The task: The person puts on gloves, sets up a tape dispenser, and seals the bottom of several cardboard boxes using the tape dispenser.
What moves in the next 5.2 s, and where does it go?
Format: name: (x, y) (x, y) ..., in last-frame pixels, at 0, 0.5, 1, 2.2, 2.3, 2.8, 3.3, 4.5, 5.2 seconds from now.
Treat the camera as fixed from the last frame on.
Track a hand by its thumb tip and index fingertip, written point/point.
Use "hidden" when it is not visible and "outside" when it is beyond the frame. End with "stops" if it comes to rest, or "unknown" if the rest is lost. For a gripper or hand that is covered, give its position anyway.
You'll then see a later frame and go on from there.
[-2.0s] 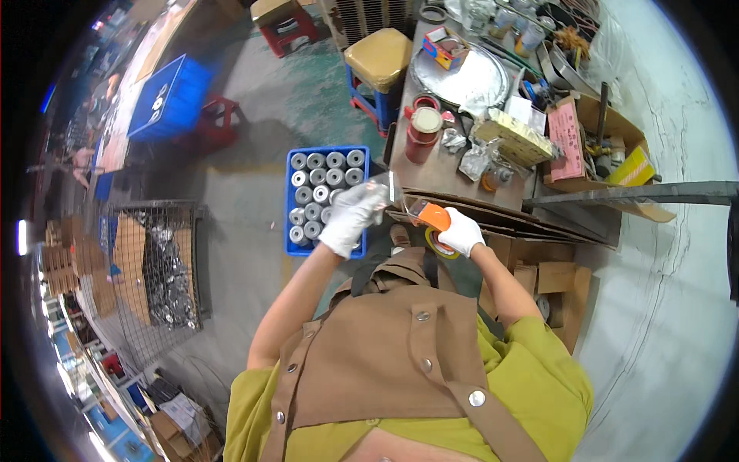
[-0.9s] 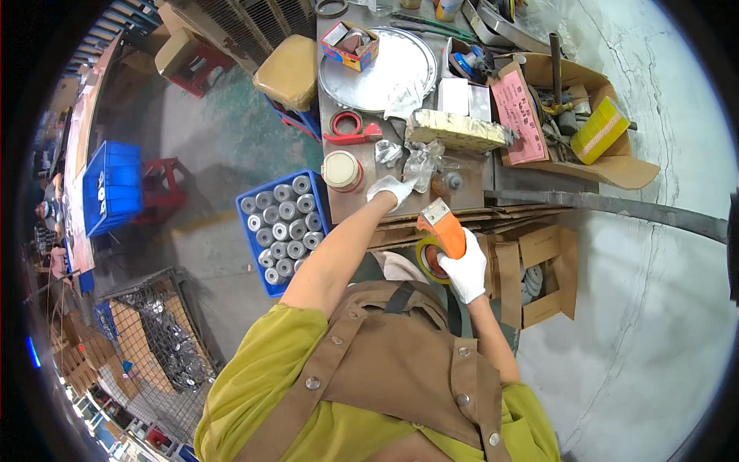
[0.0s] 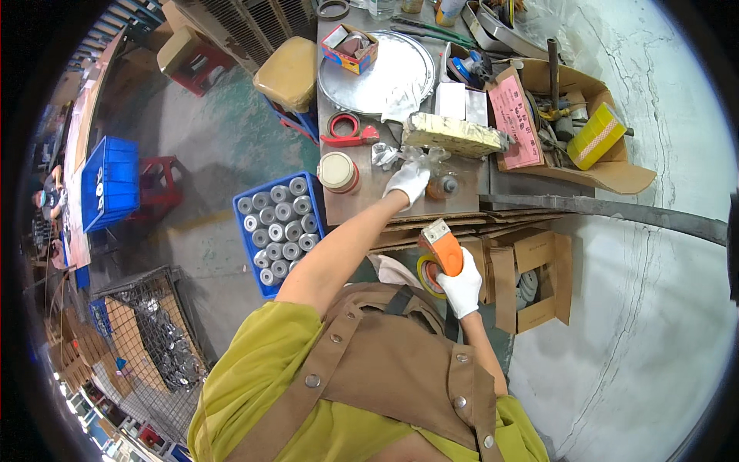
orange tape dispenser with yellowish tape roll: (440, 254) (436, 245) (321, 275) (228, 295) (226, 293) (195, 249) hidden (177, 50) (185, 43)
left hand: (424, 170)/(419, 173) (390, 223)/(385, 224) (285, 307)/(287, 304) (100, 408)/(97, 401) (93, 410)/(87, 403) unknown
right hand: (440, 270)/(455, 247) (437, 259)/(448, 236) (330, 285)/(326, 261) (235, 307)/(237, 294) (230, 301)/(232, 289) (194, 256)/(199, 245) (184, 260)/(192, 255) (174, 52)/(182, 45) (181, 47)/(191, 41)

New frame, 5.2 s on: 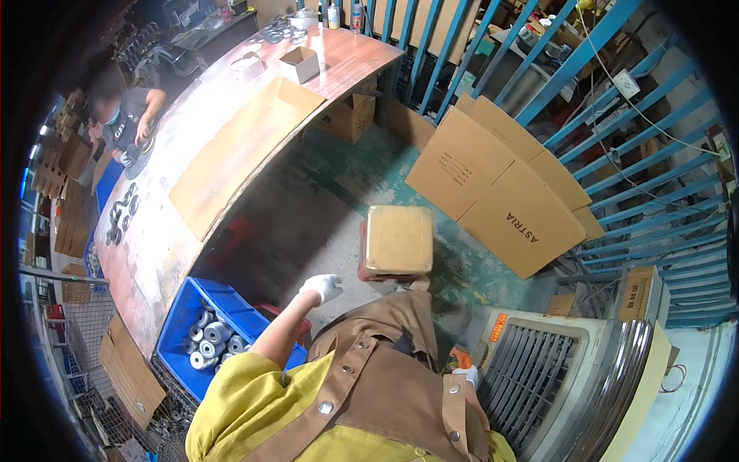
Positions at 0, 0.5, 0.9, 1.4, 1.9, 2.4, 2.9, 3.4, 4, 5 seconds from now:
orange tape dispenser with yellowish tape roll: (460, 358) (481, 296) (495, 245) (493, 255) (500, 233) (498, 220) (512, 177) (508, 176) (534, 217) (453, 164)
ASTRIA cardboard box: (494, 193) (494, 193) (494, 193) (494, 193) (494, 193) (494, 193) (494, 193) (496, 176) (480, 210) (398, 229)
left hand: (343, 289)/(341, 280) (358, 263)/(354, 257) (360, 241)/(351, 238) (362, 202)/(353, 201) (365, 190)/(358, 188) (386, 188)/(383, 192) (433, 210)/(428, 212) (462, 198)/(459, 200) (464, 185)/(450, 179) (352, 266)/(346, 267)
right hand: (455, 371)/(466, 369) (458, 334)/(456, 326) (497, 252)/(501, 246) (492, 261)/(495, 255) (498, 237)/(509, 235) (502, 224)/(510, 221) (517, 181)/(522, 175) (510, 180)/(518, 177) (532, 217)/(524, 219) (449, 168)/(452, 171)

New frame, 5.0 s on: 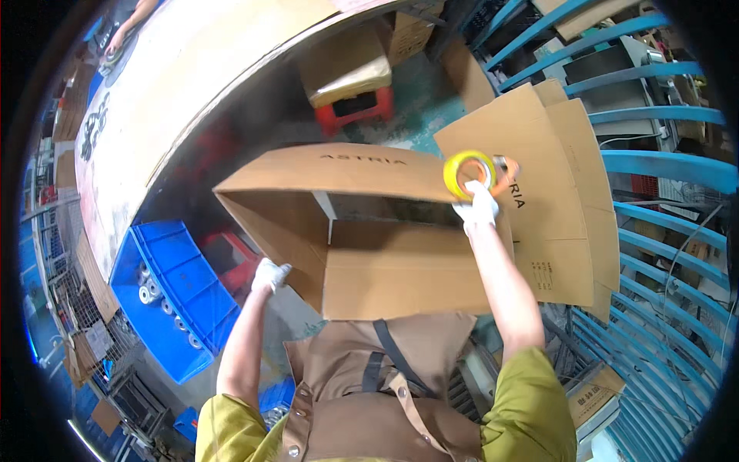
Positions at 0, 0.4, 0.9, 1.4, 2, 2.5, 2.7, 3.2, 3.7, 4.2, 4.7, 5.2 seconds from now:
orange tape dispenser with yellowish tape roll: (478, 176) (414, 170) (412, 179) (367, 198) (361, 119) (362, 192) (363, 183) (344, 185) (339, 200) (345, 202) (369, 206) (378, 210)
ASTRIA cardboard box: (364, 231) (337, 221) (333, 204) (346, 214) (320, 230) (327, 232) (328, 206) stops
left hand: (289, 265)/(285, 259) (251, 267)/(250, 261) (230, 239)/(226, 217) (306, 229)/(287, 213) (302, 227)/(288, 215) (306, 308)/(292, 290) (304, 231)/(288, 212) (309, 218)/(293, 202) (298, 209)/(298, 206) (298, 201)/(312, 202) (334, 205)/(336, 201) (341, 196)/(348, 196)
right hand: (468, 182)/(472, 182) (427, 174)/(449, 145) (418, 188)/(429, 174) (366, 200)/(376, 184) (366, 126)/(366, 123) (365, 191)/(368, 188) (367, 186)/(369, 183) (349, 193)/(354, 179) (347, 206)/(349, 193) (351, 210)/(354, 196) (372, 196)/(371, 193) (376, 204)/(377, 195)

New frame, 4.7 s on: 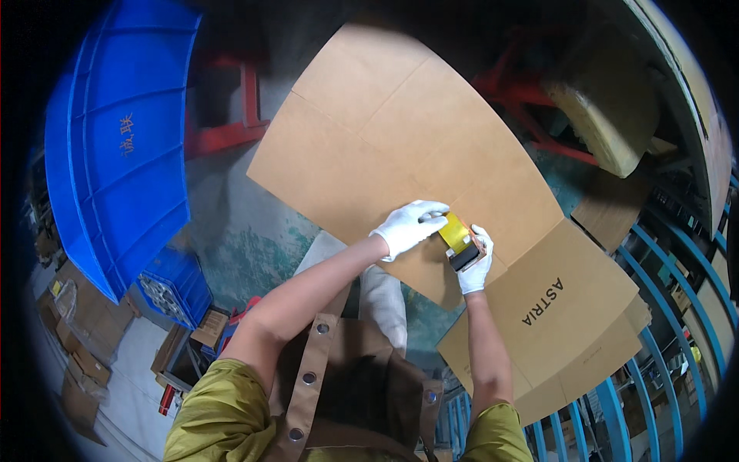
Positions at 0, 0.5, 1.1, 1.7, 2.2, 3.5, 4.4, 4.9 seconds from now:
orange tape dispenser with yellowish tape roll: (458, 240) (458, 247) (454, 234) (412, 198) (388, 187) (332, 138) (327, 133) (363, 141)
left hand: (440, 220)/(443, 209) (462, 224)/(462, 222) (441, 207)/(433, 206) (363, 160)/(367, 142) (296, 113)/(304, 97) (290, 94)/(268, 75) (268, 103)/(270, 98) (274, 89)/(272, 87)
right hand: (474, 238)/(473, 229) (463, 242)/(472, 231) (452, 242)/(474, 226) (421, 218)/(436, 183) (405, 208)/(406, 170) (352, 162)/(342, 124) (358, 158)/(334, 116) (385, 162)/(373, 127)

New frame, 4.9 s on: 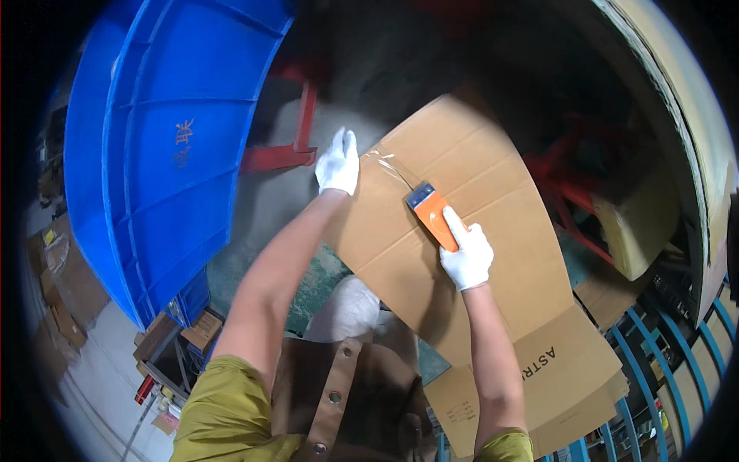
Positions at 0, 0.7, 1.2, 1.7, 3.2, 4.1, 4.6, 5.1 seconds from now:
orange tape dispenser with yellowish tape roll: (435, 216) (503, 328) (514, 349) (516, 344) (512, 327) (490, 393) (505, 378) (528, 347)
ASTRIA cardboard box: (450, 225) (450, 233) (452, 244) (471, 256) (472, 236) (526, 315) stops
left hand: (356, 131)/(349, 123) (404, 105)/(389, 89) (405, 103)/(388, 82) (471, 227)/(478, 199) (484, 303)/(484, 295) (522, 386)/(507, 380) (534, 335)/(531, 331) (576, 276)/(574, 268)
right hand: (450, 240)/(451, 208) (510, 350)/(515, 331) (521, 372)/(523, 351) (517, 362)/(520, 340) (510, 336)/(513, 327) (474, 401)/(499, 404) (482, 389)/(511, 390) (507, 356)/(533, 357)

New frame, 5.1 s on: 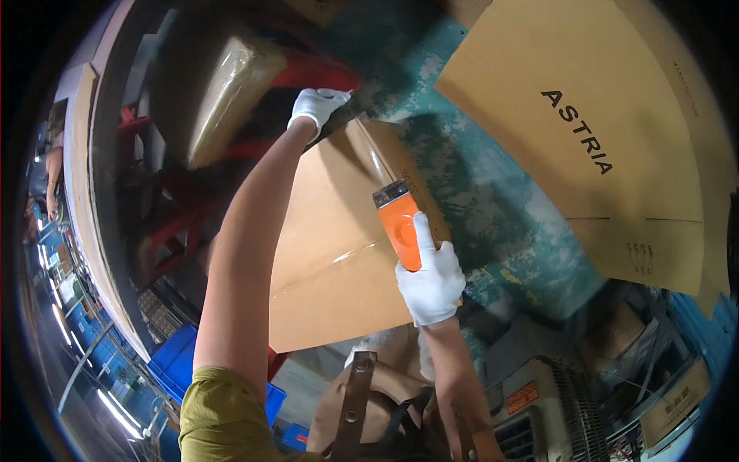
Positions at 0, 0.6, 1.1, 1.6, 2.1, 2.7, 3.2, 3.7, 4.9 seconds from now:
orange tape dispenser with yellowish tape roll: (401, 224) (423, 275) (473, 353) (469, 309) (407, 310) (454, 366) (343, 386) (282, 368) (281, 347)
ASTRIA cardboard box: (341, 237) (327, 236) (357, 250) (359, 256) (293, 237) (372, 232) (349, 260) stops
left hand: (351, 97)/(347, 98) (308, 95)/(304, 91) (316, 89)/(316, 94) (307, 107)/(302, 99) (207, 319)/(215, 324) (346, 348)/(339, 351) (311, 366)/(329, 361) (273, 340)/(278, 336) (238, 287)/(222, 280)
right hand: (414, 261)/(422, 216) (432, 310)/(441, 273) (474, 374)/(485, 351) (471, 315)/(476, 302) (418, 322)/(417, 297) (455, 375)/(478, 361) (354, 401)/(355, 384) (301, 386)/(282, 372) (291, 365)/(282, 344)

